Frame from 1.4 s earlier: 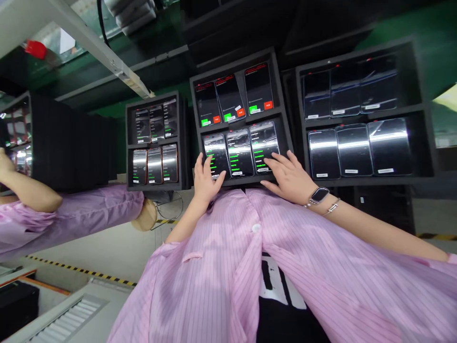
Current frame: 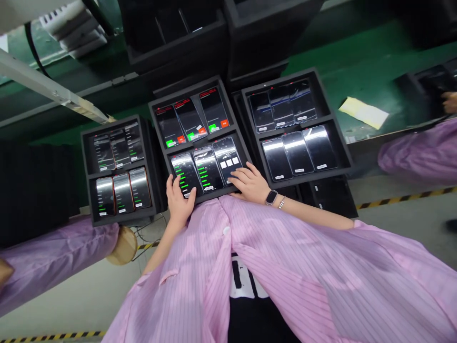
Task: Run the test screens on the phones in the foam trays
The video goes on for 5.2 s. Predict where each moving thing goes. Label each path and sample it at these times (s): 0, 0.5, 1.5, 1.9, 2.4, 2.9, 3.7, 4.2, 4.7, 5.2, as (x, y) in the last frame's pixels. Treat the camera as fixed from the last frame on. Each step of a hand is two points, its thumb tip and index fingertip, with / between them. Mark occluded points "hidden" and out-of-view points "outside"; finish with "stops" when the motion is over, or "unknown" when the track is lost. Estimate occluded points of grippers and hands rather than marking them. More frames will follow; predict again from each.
left hand: (194, 188)/(179, 176) (195, 190)/(182, 178) (186, 154)/(173, 146) (187, 176)/(175, 160) (192, 176)/(184, 168) (199, 196)/(184, 181) (196, 186)/(180, 174) (197, 183)/(181, 173) (184, 151)/(173, 145) (179, 144)/(167, 136)
right hand: (229, 192)/(228, 179) (231, 193)/(230, 181) (198, 154)/(198, 137) (208, 172)/(202, 161) (211, 171)/(214, 162) (217, 198)/(212, 182) (205, 198)/(203, 178) (223, 185)/(222, 164) (202, 145)/(204, 134) (193, 142)/(192, 128)

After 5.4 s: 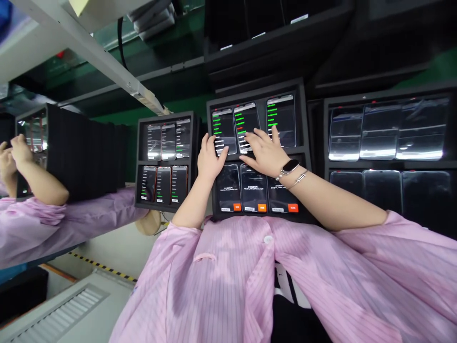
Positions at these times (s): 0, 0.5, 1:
left hand: (229, 147)/(216, 136) (228, 144)/(215, 134) (225, 161)/(219, 156)
right hand: (242, 155)/(242, 137) (259, 150)/(267, 131) (279, 170)/(283, 155)

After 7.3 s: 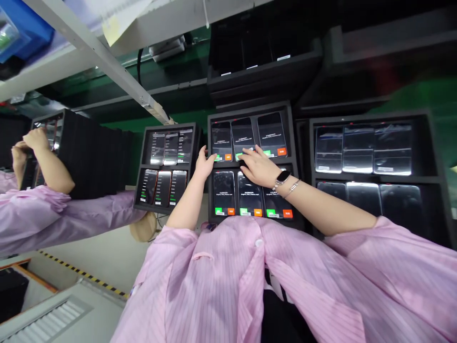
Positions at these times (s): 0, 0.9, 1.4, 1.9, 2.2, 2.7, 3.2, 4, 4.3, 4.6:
left hand: (215, 153)/(206, 143) (227, 208)/(220, 189) (247, 217)/(245, 202) (237, 215)/(231, 199) (230, 217)/(218, 198) (231, 206)/(221, 188) (232, 203)/(220, 184) (230, 202)/(217, 182) (229, 193)/(213, 172) (227, 160)/(215, 145)
right hand: (242, 166)/(236, 158) (281, 222)/(271, 213) (282, 223)/(271, 213) (276, 224)/(270, 214) (270, 224)/(267, 214) (255, 222)/(251, 211) (246, 219)/(244, 206) (263, 220)/(267, 197) (270, 190)/(272, 167) (267, 161)/(269, 144)

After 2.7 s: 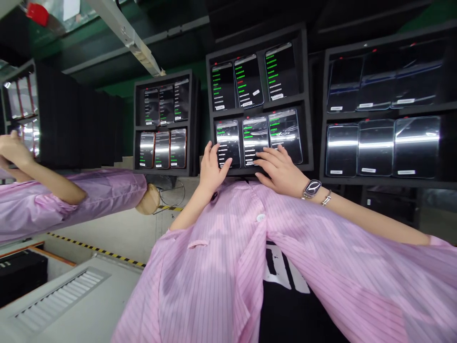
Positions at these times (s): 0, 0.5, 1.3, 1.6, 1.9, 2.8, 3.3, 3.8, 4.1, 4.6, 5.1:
left hand: (231, 160)/(219, 144) (232, 158)/(218, 142) (229, 157)/(215, 139) (228, 147)/(210, 128) (225, 111)/(211, 97) (239, 106)/(229, 92) (228, 89)/(221, 77) (227, 51)/(218, 51) (242, 45)/(238, 54) (252, 37)/(249, 47) (221, 154)/(212, 139)
right hand: (256, 173)/(252, 164) (247, 172)/(245, 160) (264, 170)/(268, 147) (273, 133)/(275, 108) (269, 107)/(271, 87) (258, 102)/(260, 86) (246, 89)/(244, 71) (257, 34)/(257, 42) (257, 46)/(253, 50) (316, 81)/(307, 82) (294, 157)/(287, 148)

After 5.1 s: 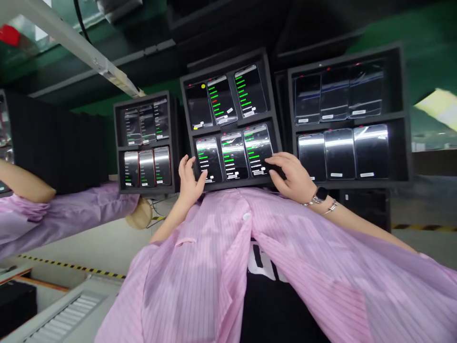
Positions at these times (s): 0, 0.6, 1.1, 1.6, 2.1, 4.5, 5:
light blue smartphone: (199, 106) (199, 106) (199, 106) (199, 106) (199, 106) (199, 106) (179, 98)
left hand: (206, 171)/(196, 156) (209, 162)/(197, 149) (194, 121)/(199, 98) (172, 112)/(177, 112) (208, 178)/(196, 163) (195, 157)/(197, 151) (185, 167)/(181, 153)
right hand: (272, 171)/(264, 162) (261, 175)/(258, 163) (256, 175)/(255, 163) (259, 174)/(259, 161) (258, 175)/(258, 161) (270, 149)/(277, 133) (286, 162)/(292, 134)

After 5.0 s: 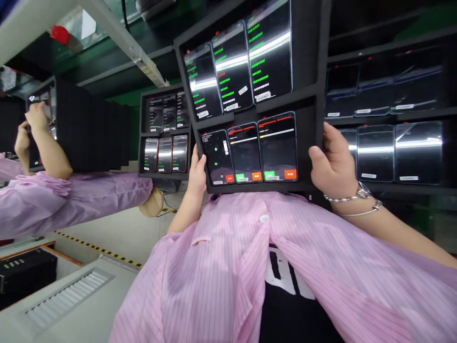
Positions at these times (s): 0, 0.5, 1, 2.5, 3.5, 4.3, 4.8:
black foam tray of phones: (250, 107) (250, 104) (253, 119) stops
light blue smartphone: (203, 82) (206, 59) (225, 100) stops
left hand: (201, 153)/(198, 141) (202, 153)/(191, 126) (214, 147)/(208, 135) (231, 172)/(220, 155) (241, 179)/(240, 168) (225, 143)/(217, 136) (212, 155)/(209, 145)
right hand: (309, 152)/(320, 123) (311, 144)/(311, 127) (298, 145)/(300, 133) (268, 186)/(272, 162) (279, 177)/(273, 168) (290, 166)/(300, 146) (294, 161)/(303, 145)

